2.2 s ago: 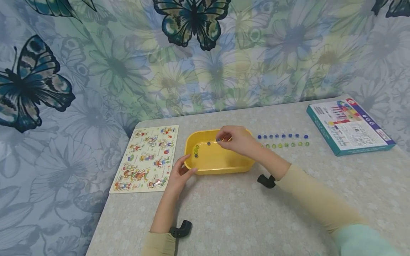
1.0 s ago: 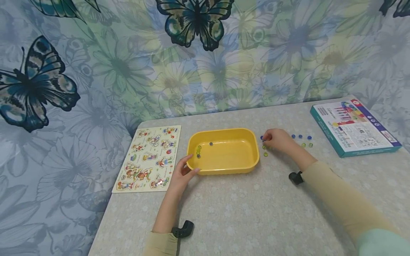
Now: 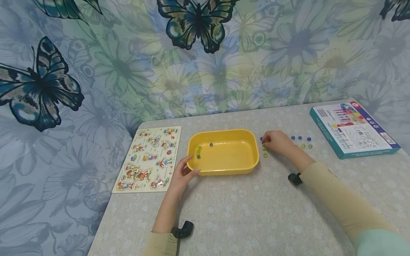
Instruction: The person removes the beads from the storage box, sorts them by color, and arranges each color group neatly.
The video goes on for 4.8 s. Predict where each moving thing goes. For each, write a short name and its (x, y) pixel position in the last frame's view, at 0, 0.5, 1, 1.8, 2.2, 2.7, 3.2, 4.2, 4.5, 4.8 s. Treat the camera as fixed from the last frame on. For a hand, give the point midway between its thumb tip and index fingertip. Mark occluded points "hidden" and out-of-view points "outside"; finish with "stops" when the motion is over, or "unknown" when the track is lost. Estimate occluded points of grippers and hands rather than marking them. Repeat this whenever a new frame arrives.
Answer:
blue glass bead: (211, 144) (211, 144) (211, 144) (210, 144) (211, 144) hidden hidden (213, 140) (236, 131) (267, 130)
right hand: (258, 143) (257, 130) (222, 139) (205, 144) (206, 145) (207, 146) (208, 147) (207, 142) (231, 133) (261, 132)

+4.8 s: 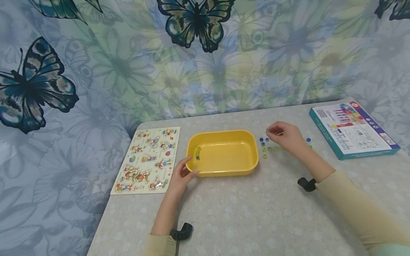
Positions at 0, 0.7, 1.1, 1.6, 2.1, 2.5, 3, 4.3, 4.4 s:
blue glass bead: (267, 131) (269, 142) stops
blue glass bead: (197, 158) (197, 158) (197, 158) (197, 158) (197, 158) (197, 158) (198, 156) (211, 147) (219, 143)
right hand: (261, 133) (264, 144) (264, 144) (264, 142) (245, 136) (211, 155) (192, 158) (205, 149) (214, 145)

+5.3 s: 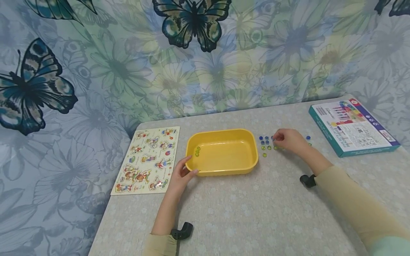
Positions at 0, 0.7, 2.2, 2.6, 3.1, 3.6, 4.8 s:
green glass bead: (197, 154) (197, 154) (197, 154) (197, 154) (197, 153) (200, 154) (269, 153)
right hand: (269, 141) (268, 142) (211, 149) (192, 158) (193, 157) (196, 157) (264, 154)

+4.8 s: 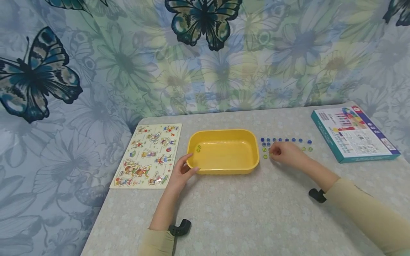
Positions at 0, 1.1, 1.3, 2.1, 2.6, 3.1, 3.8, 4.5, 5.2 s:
green glass bead: hidden hidden hidden hidden hidden hidden (207, 160) (267, 141) (280, 153)
right hand: (265, 156) (236, 146) (219, 150) (194, 149) (195, 156) (198, 165) (201, 160) (260, 142) (274, 156)

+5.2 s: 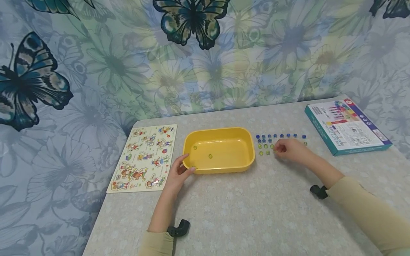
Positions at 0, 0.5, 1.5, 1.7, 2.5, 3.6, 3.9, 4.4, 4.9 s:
green glass bead: hidden hidden hidden (200, 168) (202, 166) (210, 156) (236, 147) (282, 149) (281, 152)
right hand: (270, 153) (269, 154) (218, 161) (212, 165) (197, 169) (204, 158) (230, 149) (276, 151) (275, 153)

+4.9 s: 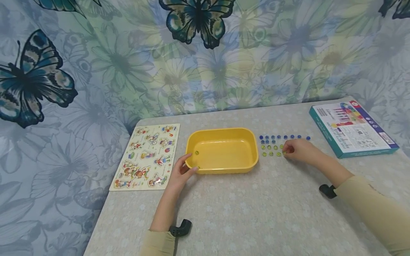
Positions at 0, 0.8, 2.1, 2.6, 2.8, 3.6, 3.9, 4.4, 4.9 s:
green glass bead: hidden hidden hidden (199, 166) (199, 164) (238, 146) (273, 140) (292, 151) (292, 153)
right hand: (279, 155) (274, 146) (197, 167) (195, 168) (194, 167) (232, 148) (267, 142) (287, 152) (287, 154)

